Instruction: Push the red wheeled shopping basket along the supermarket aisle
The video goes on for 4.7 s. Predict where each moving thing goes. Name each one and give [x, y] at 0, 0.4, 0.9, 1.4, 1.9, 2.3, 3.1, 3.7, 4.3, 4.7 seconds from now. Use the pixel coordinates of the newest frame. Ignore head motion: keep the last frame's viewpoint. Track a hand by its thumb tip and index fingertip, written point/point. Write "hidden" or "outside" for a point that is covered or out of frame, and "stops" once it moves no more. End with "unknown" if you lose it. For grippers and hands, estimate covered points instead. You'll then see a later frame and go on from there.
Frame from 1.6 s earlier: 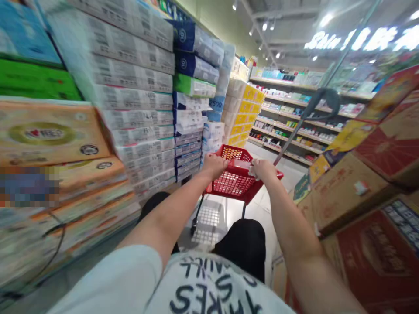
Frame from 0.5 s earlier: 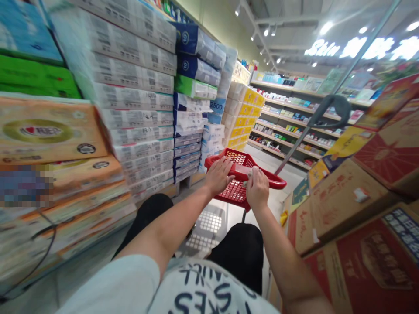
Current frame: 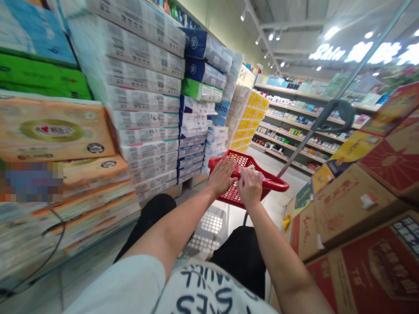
small white wipe: [247, 172] [246, 172] [247, 171] [251, 174] [257, 171] [256, 170] [253, 170] [247, 179] [245, 168] [246, 173]
right hand: [242, 177]/[241, 168] [239, 177]/[240, 168] [243, 173]/[243, 165] [261, 155]/[262, 146] [250, 179]/[252, 170] [249, 172]/[249, 168] [251, 170]/[251, 168] [245, 182]/[247, 173] [244, 170]/[248, 161] [248, 174]/[250, 168]

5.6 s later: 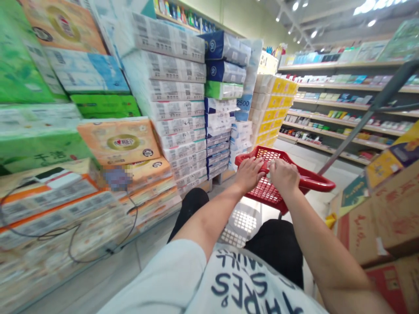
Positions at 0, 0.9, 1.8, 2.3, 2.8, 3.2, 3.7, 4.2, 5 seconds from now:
red wheeled shopping basket: [270, 181] [280, 172] [281, 176] [286, 178] [279, 176] [274, 172] [268, 172] stops
small white wipe: [271, 166] [283, 162] [283, 165] [282, 167] [274, 165] [268, 164] [244, 157] [244, 160] [250, 163]
left hand: [265, 173]/[263, 163] [284, 173]/[288, 160] [273, 163]/[271, 160] [283, 174]/[282, 169] [292, 176]/[293, 174] [269, 163]/[272, 159] [244, 151]/[243, 153] [245, 155]/[242, 159] [253, 157]/[249, 160]
right hand: [273, 165]/[273, 163] [285, 156]/[294, 146] [294, 175]/[298, 180] [302, 177]/[300, 176] [292, 177]/[290, 180] [290, 171]/[288, 175] [284, 171]/[283, 176] [285, 173]/[283, 177] [292, 174]/[290, 179]

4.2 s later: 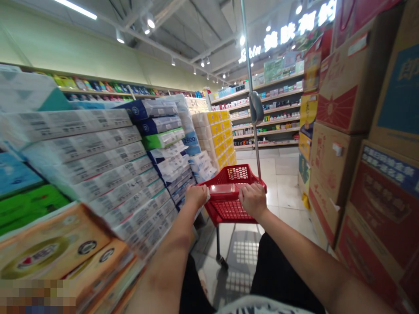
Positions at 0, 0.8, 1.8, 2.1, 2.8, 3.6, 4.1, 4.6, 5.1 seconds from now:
red wheeled shopping basket: [232, 196] [232, 197] [234, 202] [236, 200] [237, 200] [238, 203] [237, 204] stops
small white wipe: [207, 194] [212, 196] [218, 198] [220, 200] [219, 199] [220, 198] [219, 194] [218, 199] [215, 198]
left hand: [205, 191]/[205, 195] [211, 189]/[210, 193] [216, 190]/[216, 196] [217, 192]/[215, 194] [216, 191]/[215, 193] [216, 191]/[215, 194] [217, 189]/[216, 197] [216, 191]/[215, 193] [212, 191]/[211, 191]
right hand: [242, 190]/[243, 194] [247, 188]/[249, 192] [252, 188]/[254, 191] [253, 189]/[254, 191] [253, 189]/[255, 192] [255, 189]/[255, 191] [256, 190]/[257, 192] [254, 189]/[255, 191] [249, 189]/[251, 192]

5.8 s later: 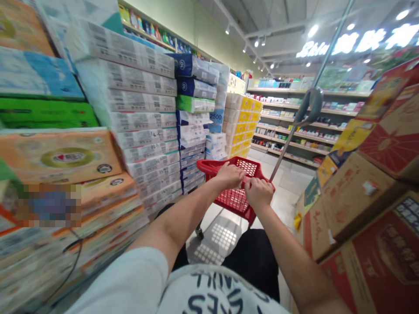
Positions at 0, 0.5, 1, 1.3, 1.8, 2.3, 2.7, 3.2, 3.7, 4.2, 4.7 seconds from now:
left hand: [244, 177]/[243, 178] [239, 180]/[243, 175] [234, 167]/[237, 155] [223, 164]/[223, 166] [226, 172]/[228, 169] stops
right hand: [250, 182]/[251, 186] [248, 182]/[248, 186] [238, 182]/[238, 172] [234, 179]/[241, 170] [233, 177]/[233, 172] [234, 173]/[236, 172] [236, 175]/[236, 173] [238, 180]/[239, 172] [243, 182]/[245, 173] [240, 180]/[241, 172] [232, 177]/[233, 173]

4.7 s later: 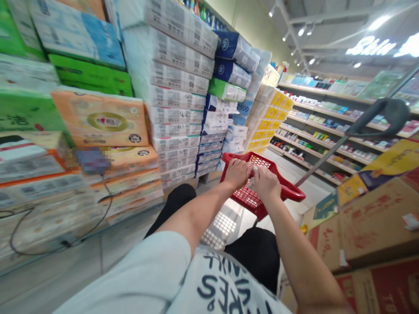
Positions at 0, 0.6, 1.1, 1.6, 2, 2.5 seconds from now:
small white wipe: [255, 173] [254, 174] [254, 174] [257, 174] [267, 171] [260, 169]
right hand: [255, 173]/[255, 169] [257, 173]/[258, 166] [255, 175]/[257, 167] [257, 173]/[258, 171] [270, 160]/[272, 156] [260, 171]/[260, 167]

